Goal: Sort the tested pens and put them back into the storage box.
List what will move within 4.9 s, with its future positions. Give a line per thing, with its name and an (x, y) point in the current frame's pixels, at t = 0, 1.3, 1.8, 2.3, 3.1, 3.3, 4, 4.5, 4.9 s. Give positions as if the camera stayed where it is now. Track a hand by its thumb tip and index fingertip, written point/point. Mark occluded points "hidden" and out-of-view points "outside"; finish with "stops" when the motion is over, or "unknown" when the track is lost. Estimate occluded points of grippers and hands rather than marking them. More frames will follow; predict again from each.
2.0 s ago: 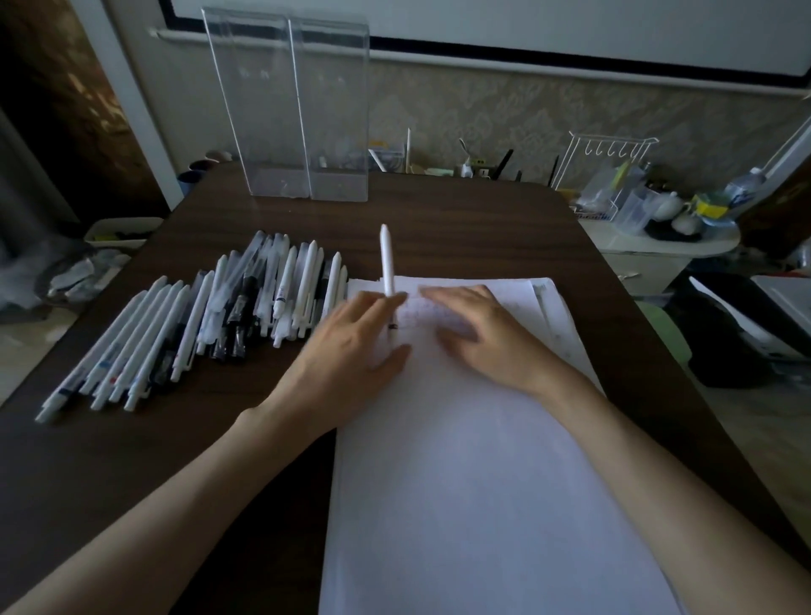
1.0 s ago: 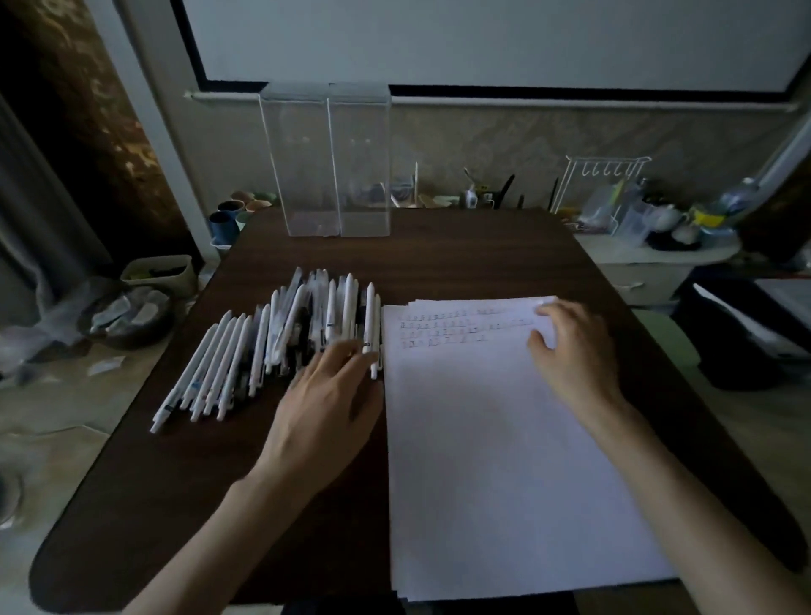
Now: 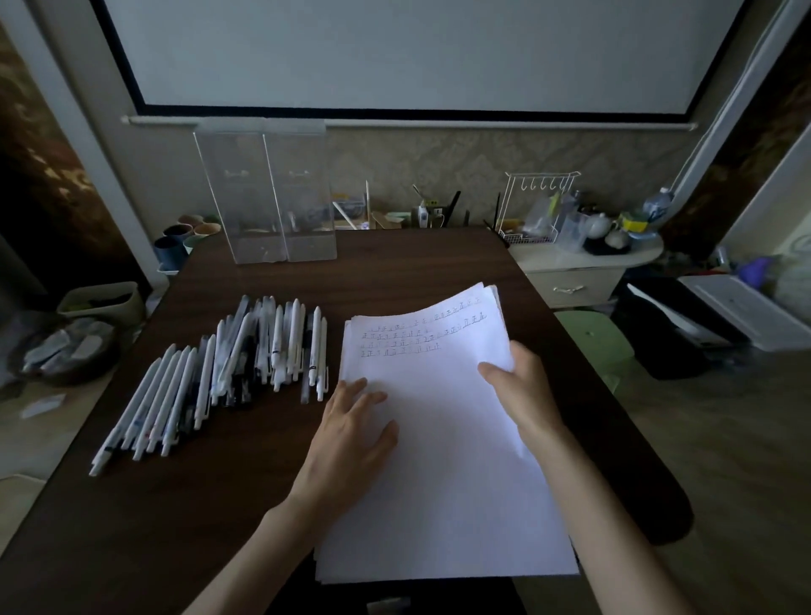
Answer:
stack of white paper: (437, 431) (453, 288) (466, 286) stops
clear plastic lidded box: (302, 194) (302, 194) (304, 191) (317, 186) (459, 265) (458, 265) (462, 262) (458, 237) (462, 232)
left hand: (394, 418)/(387, 387) (385, 267)/(379, 261) (317, 306)/(297, 286) (318, 305)/(296, 286) (471, 316)/(419, 249) (466, 316)/(420, 249) (463, 311)/(423, 246) (468, 273)/(428, 223) (371, 263)/(358, 237)
right hand: (484, 365)/(484, 356) (431, 237)/(439, 215) (289, 203)/(340, 170) (304, 192)/(343, 164) (458, 283)/(488, 232) (466, 271)/(491, 229) (502, 228)/(482, 231) (469, 234)/(481, 210) (443, 250)/(454, 225)

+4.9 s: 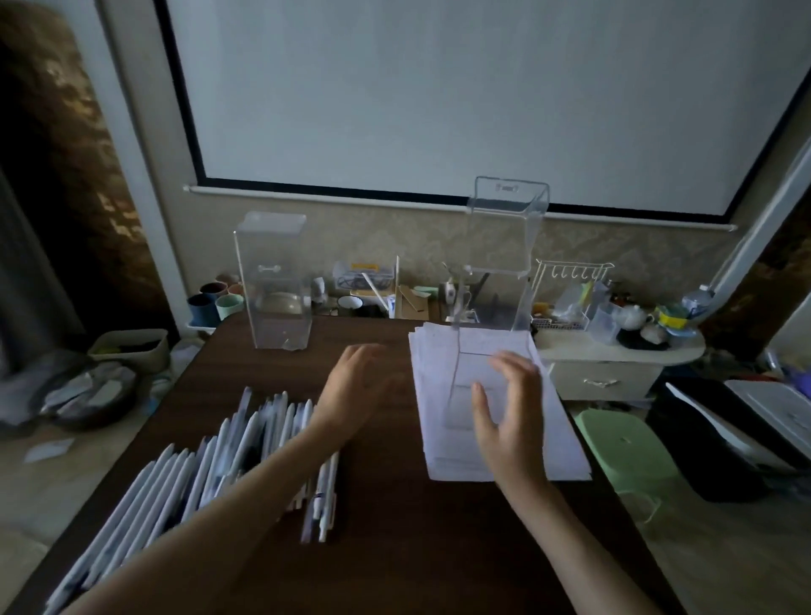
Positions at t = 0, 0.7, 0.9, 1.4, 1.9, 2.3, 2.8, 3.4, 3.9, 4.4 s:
clear plastic lidded box: (275, 283) (277, 280) (294, 288) (368, 330) (367, 335) stops
pile of pens: (209, 482) (209, 482) (209, 482) (209, 482) (209, 482) (209, 482) (209, 482) (245, 519) (329, 537) (330, 527)
left hand: (393, 375)/(383, 343) (276, 306)/(263, 268) (292, 304)/(274, 268) (363, 347)/(335, 310) (380, 368)/(340, 316) (377, 370)/(339, 319) (210, 414)/(199, 391) (252, 516)/(260, 456) (281, 506)/(258, 444) (285, 514)/(233, 530)
right hand: (472, 381)/(486, 354) (282, 277)/(310, 257) (307, 281)/(329, 261) (388, 329)/(402, 305) (368, 290)/(406, 251) (375, 237)/(416, 202) (308, 437)/(313, 406) (278, 517)/(276, 465) (391, 523)/(400, 463) (392, 494)/(408, 470)

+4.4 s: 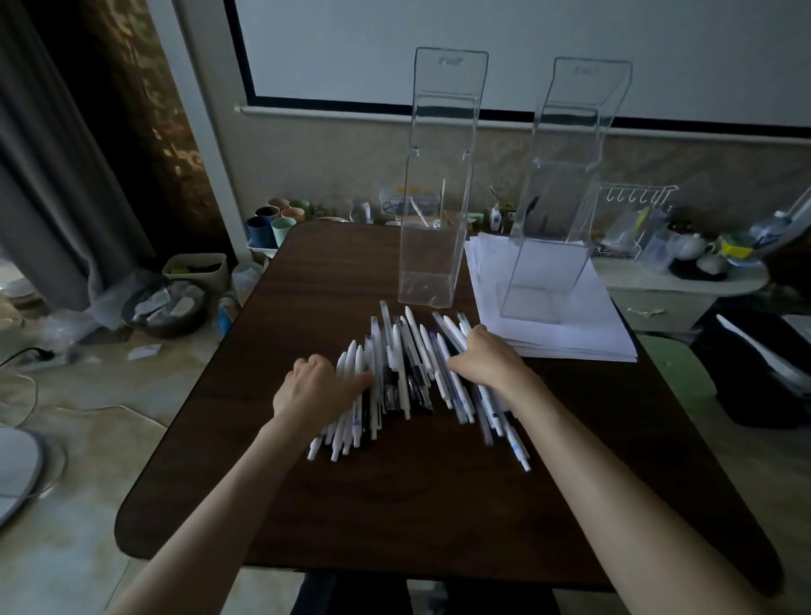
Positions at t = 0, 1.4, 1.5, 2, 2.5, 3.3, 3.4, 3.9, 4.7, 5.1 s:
bunch of white pens: (340, 403) (369, 316) (365, 300) (393, 217) (439, 197) (438, 250) stops
handful of white and clear pens: (488, 387) (490, 304) (492, 303) (497, 294) (505, 296) (456, 312) (462, 311) (497, 304) (487, 293) (478, 302)
left hand: (370, 368)/(326, 382) (389, 295)/(391, 297) (383, 276)/(392, 285) (399, 187)/(413, 182) (459, 154)/(460, 151) (455, 260)/(465, 269) (454, 258)/(458, 258) (436, 251)/(440, 256) (493, 285)/(481, 303) (473, 278)/(472, 291)
right hand: (456, 360)/(468, 345) (462, 314)/(456, 307) (469, 311)/(463, 306) (477, 296)/(467, 295) (488, 296)/(473, 296) (441, 326)/(428, 337) (445, 317)/(427, 323) (475, 299)/(456, 302) (473, 289)/(448, 285) (466, 293)/(443, 283)

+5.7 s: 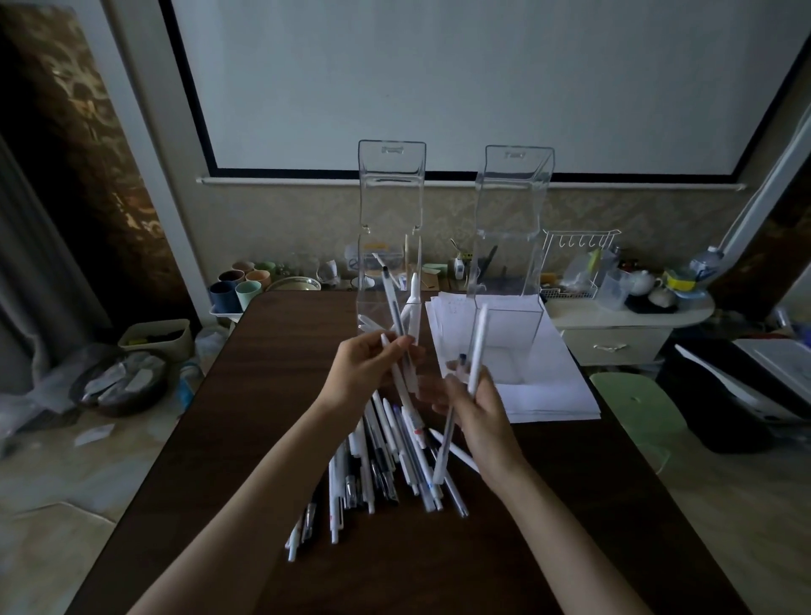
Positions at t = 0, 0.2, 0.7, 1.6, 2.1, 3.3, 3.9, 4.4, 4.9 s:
handful of white and clear pens: (466, 387) (484, 367) (622, 209) (419, 246) hidden hidden hidden hidden hidden
handful of mixed pens: hidden hidden hidden hidden hidden (322, 465) (328, 441) (339, 412) (342, 404)
handful of white and blue-capped pens: hidden hidden hidden hidden hidden (429, 454) (447, 428) (430, 404) (423, 375)
left hand: (406, 343)/(415, 347) (420, 346)/(425, 351) (504, 247)/(500, 259) (344, 202)/(356, 209) (357, 309)/(353, 284) (351, 437)/(319, 461) (344, 418)/(336, 442) (351, 407)/(359, 412) (348, 394)/(356, 403)
right hand: (446, 372)/(437, 371) (461, 363)/(453, 367) (589, 222)/(578, 229) (412, 251)/(410, 263) (437, 315)/(435, 303) (398, 439)/(422, 437) (434, 400)/(430, 398) (420, 388)/(411, 377) (410, 368)/(408, 351)

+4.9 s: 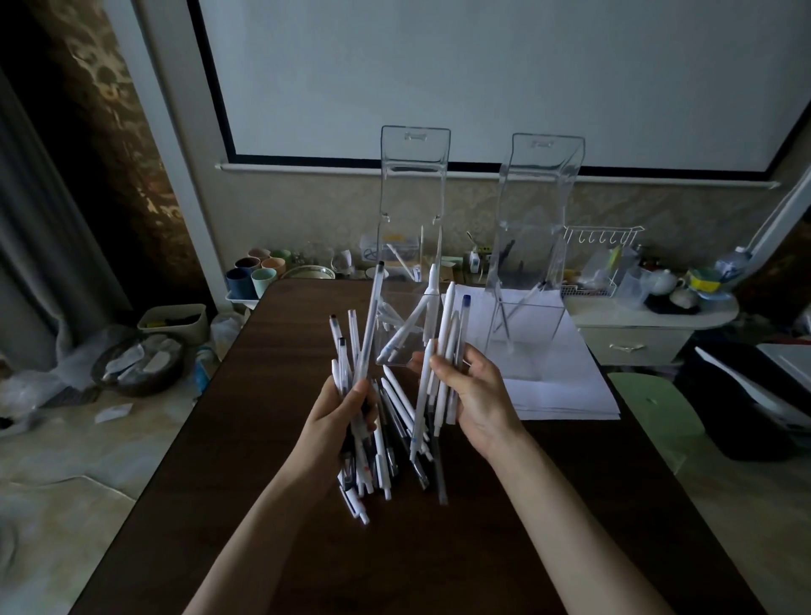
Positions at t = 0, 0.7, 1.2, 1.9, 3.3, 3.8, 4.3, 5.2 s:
handful of mixed pens: (359, 393) (381, 409) (359, 345) (390, 363) (418, 338) (406, 272) hidden hidden
handful of white and blue-capped pens: (441, 368) (447, 382) (572, 245) (449, 316) (550, 279) (575, 269) (491, 332) (482, 324)
left hand: (365, 384)/(372, 393) (401, 414)/(402, 413) (373, 331)/(383, 334) (407, 344)/(431, 356) (432, 308)/(435, 332) (418, 243)/(400, 236) (472, 357)/(465, 342) (474, 354)/(478, 366)
right hand: (428, 360)/(426, 342) (417, 348)/(420, 356) (545, 218)/(551, 224) (402, 302)/(418, 318) (518, 262)/(516, 284) (550, 238)/(555, 266) (479, 298)/(471, 308) (499, 299)/(465, 303)

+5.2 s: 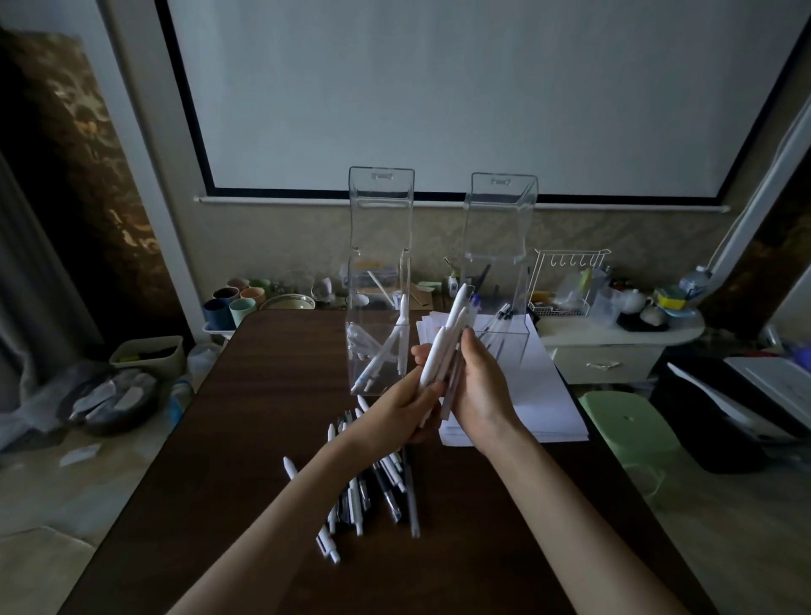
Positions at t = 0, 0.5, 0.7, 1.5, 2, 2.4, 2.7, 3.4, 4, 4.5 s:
handful of white and blue-capped pens: (447, 353) (372, 235) (381, 272) (397, 342) stops
small bunch of mostly white pens: hidden hidden hidden hidden (332, 484) (342, 491) (340, 466) (340, 419) (344, 269) (364, 325)
clear pen with black grip: (411, 484) (411, 484) (411, 484) (411, 484) (423, 486) (414, 506) (431, 494) (432, 483) (466, 418) (521, 274)
left hand: (441, 383)/(445, 394) (386, 253)/(394, 252) (395, 284)/(392, 282) (315, 432)/(279, 440) (362, 454)/(307, 450) (366, 449)/(349, 476) (357, 424)/(360, 447) (380, 384)/(374, 399) (371, 246)/(360, 260) (379, 288)/(386, 297)
right hand: (462, 328)/(430, 333) (526, 238)/(522, 257) (501, 265)/(505, 284) (399, 425)/(416, 437) (367, 446)/(399, 445) (376, 449)/(401, 457) (394, 430)/(411, 449) (373, 417)/(367, 426) (472, 344)/(449, 373) (548, 233)/(539, 257)

